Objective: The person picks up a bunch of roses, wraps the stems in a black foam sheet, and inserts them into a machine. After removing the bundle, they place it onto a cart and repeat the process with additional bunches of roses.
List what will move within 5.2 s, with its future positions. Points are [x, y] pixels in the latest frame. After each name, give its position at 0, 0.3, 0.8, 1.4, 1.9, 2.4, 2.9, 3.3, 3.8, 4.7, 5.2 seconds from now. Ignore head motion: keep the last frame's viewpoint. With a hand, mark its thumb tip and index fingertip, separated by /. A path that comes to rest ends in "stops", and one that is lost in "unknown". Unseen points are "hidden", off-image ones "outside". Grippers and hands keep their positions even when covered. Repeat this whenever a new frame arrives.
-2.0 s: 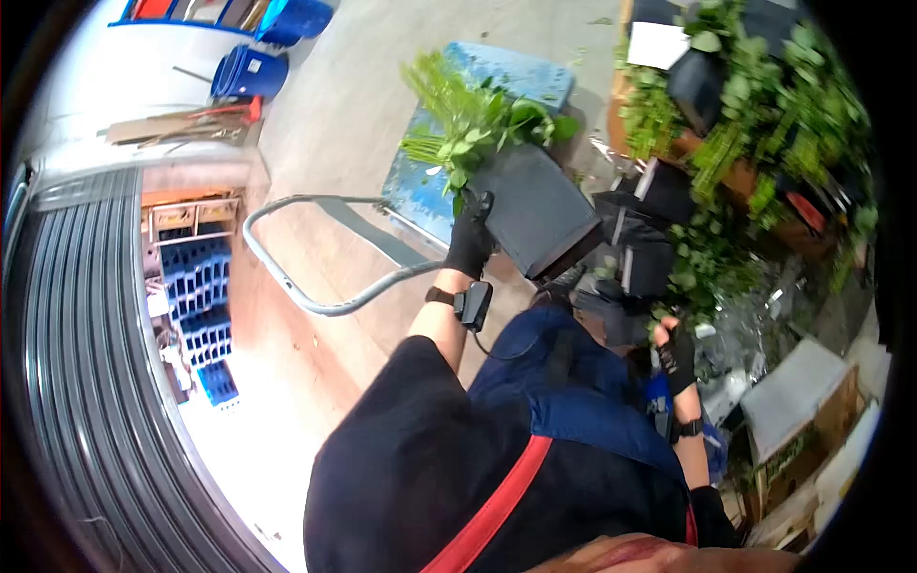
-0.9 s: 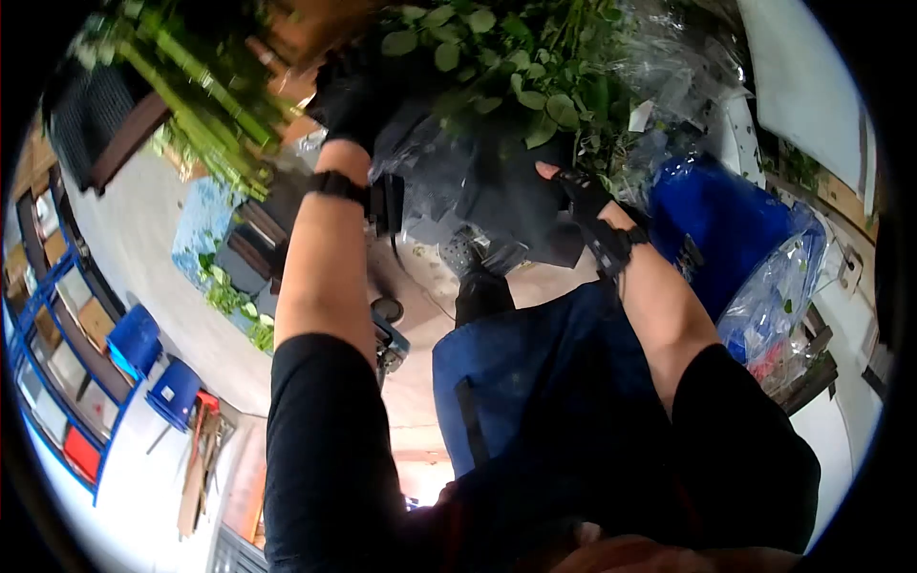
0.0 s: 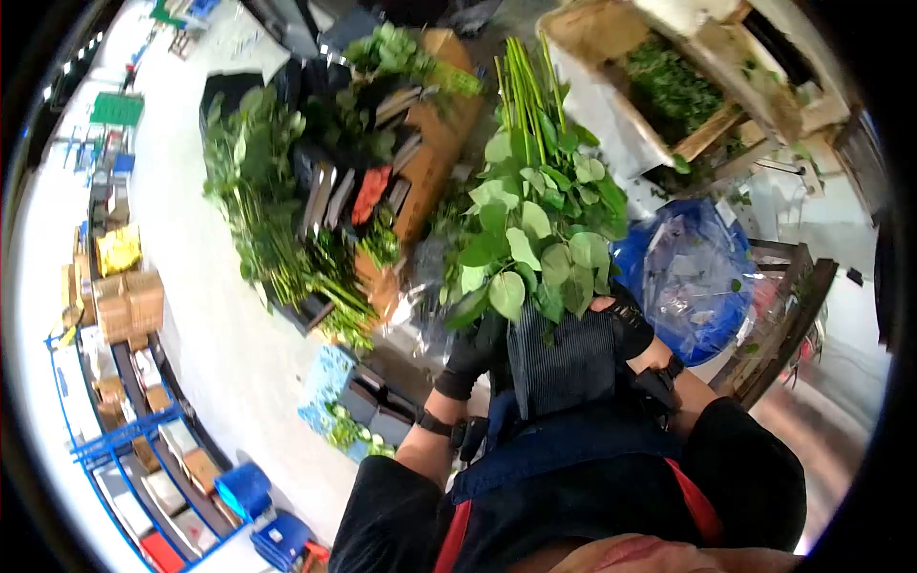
rose bunch in black wrap: [552, 265] [708, 219] [754, 150] [758, 115] [608, 242] [393, 476] [391, 434] [391, 434] hidden hidden hidden
rose bunch in black wrap: hidden hidden hidden hidden hidden hidden hidden [465, 300] [484, 296] [510, 294] [601, 260]
left hand: [505, 327]/[500, 299] [697, 296]/[693, 250] [752, 137]/[746, 130] [761, 91]/[758, 84] [558, 274]/[560, 245] [401, 495]/[395, 487] [394, 426]/[382, 429] [430, 319]/[417, 315] [454, 309]/[443, 304] [458, 330]/[454, 320] [494, 299]/[476, 278]
right hand: [585, 314]/[575, 289] [726, 279]/[722, 266] [775, 190]/[767, 180] [791, 141]/[787, 131] [628, 300]/[619, 283] [497, 359]/[504, 353] [501, 314]/[509, 313] [539, 271]/[538, 269] [524, 289]/[521, 288] [574, 287]/[566, 290] [656, 309]/[645, 278]

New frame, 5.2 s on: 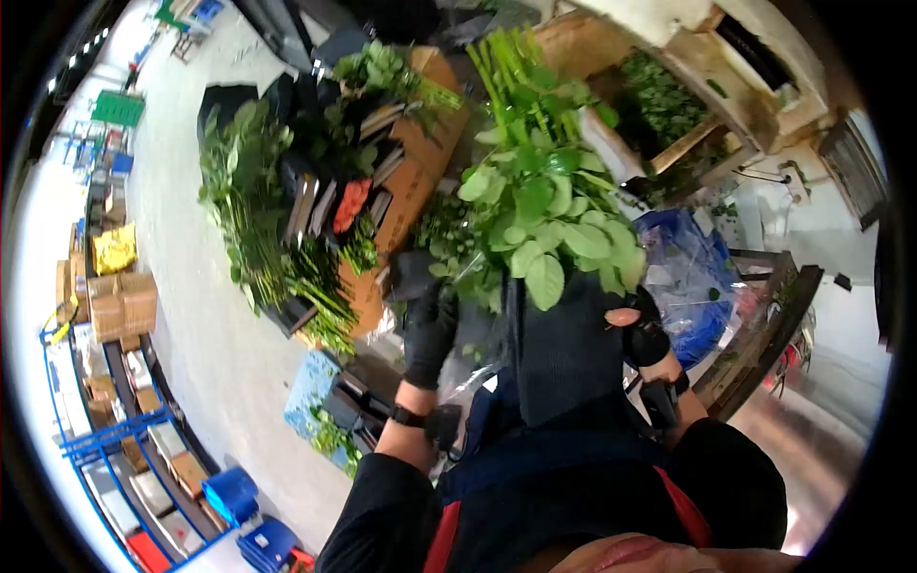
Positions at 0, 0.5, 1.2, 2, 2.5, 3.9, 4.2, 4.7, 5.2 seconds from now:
rose bunch in black wrap: [556, 265] [705, 212] [737, 92] [436, 288] [341, 481] hidden hidden hidden hidden
rose bunch in black wrap: hidden hidden hidden hidden hidden [548, 301] [534, 294] [461, 332] [689, 213]
left hand: [459, 304]/[443, 283] [693, 245]/[684, 223] [725, 62]/[716, 58] [417, 322]/[405, 292] [354, 487]/[347, 480] [423, 269]/[420, 259] [434, 316]/[429, 304] [446, 370]/[440, 346] [702, 285]/[689, 224]
right hand: [612, 313]/[604, 283] [707, 277]/[698, 271] [774, 111]/[765, 106] [500, 318]/[496, 296] [405, 410]/[406, 401] [556, 302]/[556, 304] [548, 294]/[538, 298] [494, 344]/[485, 337] [710, 256]/[703, 249]

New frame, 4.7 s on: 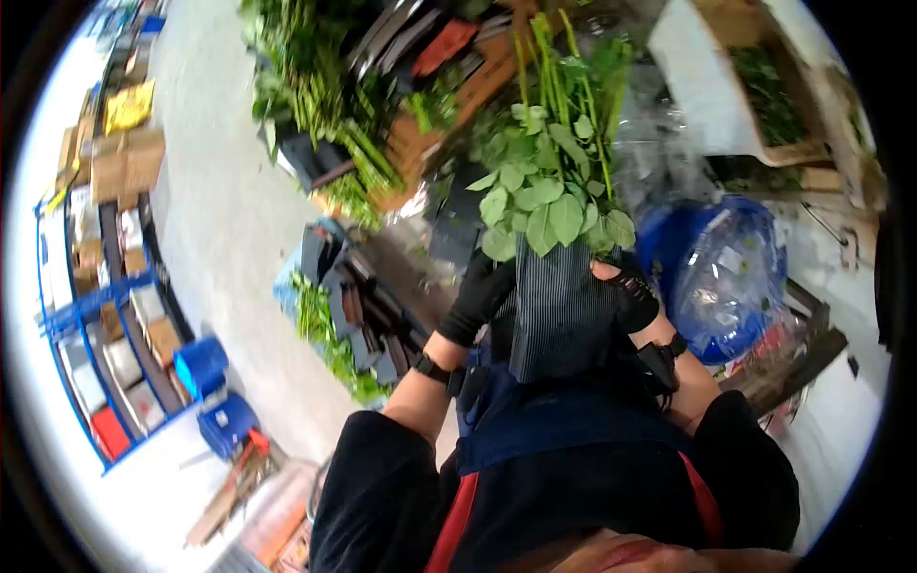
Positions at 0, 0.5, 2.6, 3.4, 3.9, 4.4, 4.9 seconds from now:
rose bunch in black wrap: [556, 236] [824, 223] [288, 320] hidden hidden hidden hidden
rose bunch in black wrap: hidden hidden hidden [501, 202] [534, 217] [571, 212] [797, 194]
left hand: [518, 279]/[518, 246] [832, 298]/[835, 235] [311, 341]/[297, 334] [428, 223]/[423, 215] [471, 206]/[467, 196] [531, 244]/[533, 226] [796, 244]/[790, 205]
right hand: [600, 266]/[585, 253] [813, 272]/[808, 261] [452, 293]/[448, 270] [520, 226]/[523, 219] [559, 224]/[561, 219] [606, 233]/[605, 218] [818, 254]/[812, 241]

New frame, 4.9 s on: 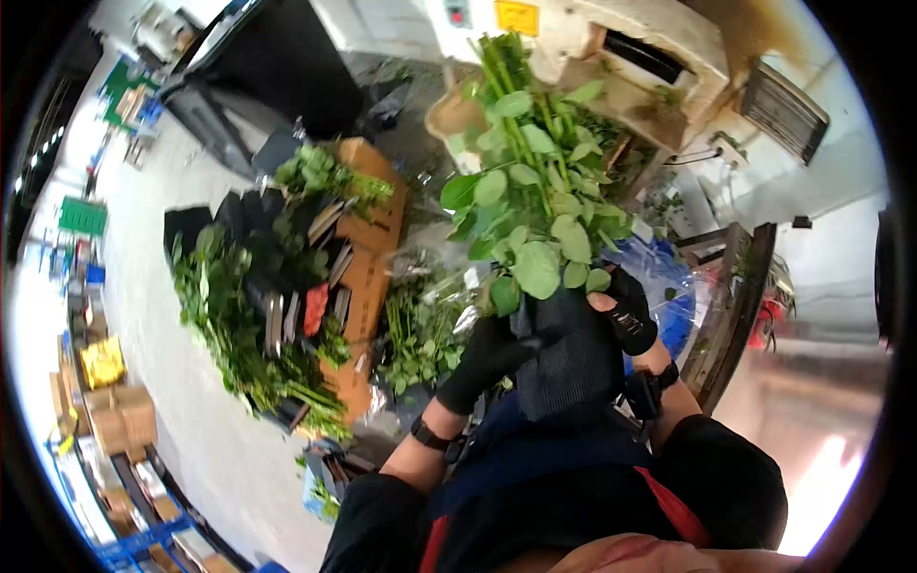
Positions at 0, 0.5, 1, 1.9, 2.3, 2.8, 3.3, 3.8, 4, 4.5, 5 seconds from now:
rose bunch in black wrap: [552, 265] [613, 189] [635, 113] [413, 453] [359, 545] [350, 517] [346, 507] [346, 507] [346, 507] [346, 507] hidden
rose bunch in black wrap: hidden hidden hidden hidden hidden hidden [473, 388] [474, 387] [457, 397] [435, 392] [471, 323]
left hand: [537, 328]/[531, 296] [594, 200]/[588, 195] [628, 76]/[631, 84] [412, 477]/[403, 467] [362, 571]/[341, 570] [398, 506]/[380, 509] [406, 413]/[393, 406] [426, 398]/[419, 407] [420, 410]/[415, 410] [425, 436]/[428, 430] [463, 388]/[462, 361]
right hand: [592, 293]/[593, 278] [655, 228]/[652, 219] [674, 110]/[673, 100] [493, 377]/[432, 359] [376, 498]/[362, 496] [350, 492]/[345, 487] [495, 386]/[501, 388] [519, 395]/[525, 394] [496, 402]/[491, 399] [448, 404]/[446, 388] [510, 349]/[507, 312]

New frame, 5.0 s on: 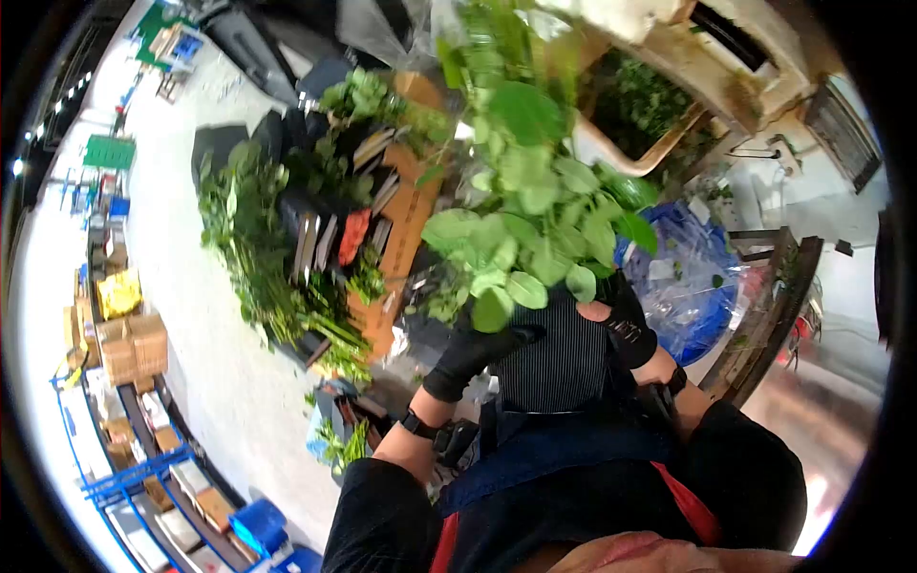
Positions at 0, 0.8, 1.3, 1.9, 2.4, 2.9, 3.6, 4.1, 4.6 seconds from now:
rose bunch in black wrap: [542, 265] [463, 317] [449, 374] [607, 219] [667, 184] [720, 82] [564, 223] [350, 470] [323, 462]
clear plastic sleeve: [499, 164] [499, 164] [536, 191] [765, 238] [765, 238] [765, 238] hidden hidden hidden
left hand: [523, 338]/[521, 308] [423, 340]/[427, 315] [430, 428]/[409, 405] [558, 262]/[558, 219] [641, 197]/[631, 193] [718, 42]/[711, 47] [547, 245]/[544, 238] [345, 491]/[334, 480] [327, 468]/[317, 465]
right hand: [586, 299]/[583, 259] [662, 381]/[673, 365] [559, 209]/[556, 202] [643, 319]/[652, 269] [680, 224]/[668, 217] [759, 85]/[750, 78] [672, 227]/[670, 193] [442, 428]/[438, 420] [337, 439]/[331, 436]

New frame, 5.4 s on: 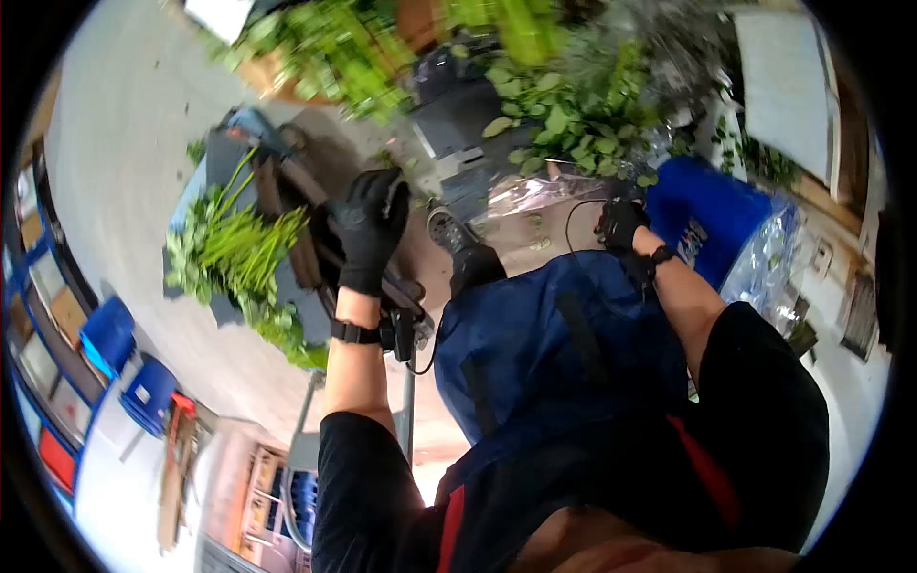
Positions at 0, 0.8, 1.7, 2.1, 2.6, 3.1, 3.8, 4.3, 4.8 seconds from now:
rose bunch in black wrap: [523, 122] [541, 129] [867, 285] hidden hidden hidden [750, 441] [210, 379] [257, 257]
left hand: [401, 196]/[394, 174] [495, 142]/[482, 128] [850, 319]/[846, 284] unknown
right hand: [604, 226]/[606, 222] [547, 163]/[554, 163] [799, 307]/[796, 278] [868, 318]/[865, 294] unknown

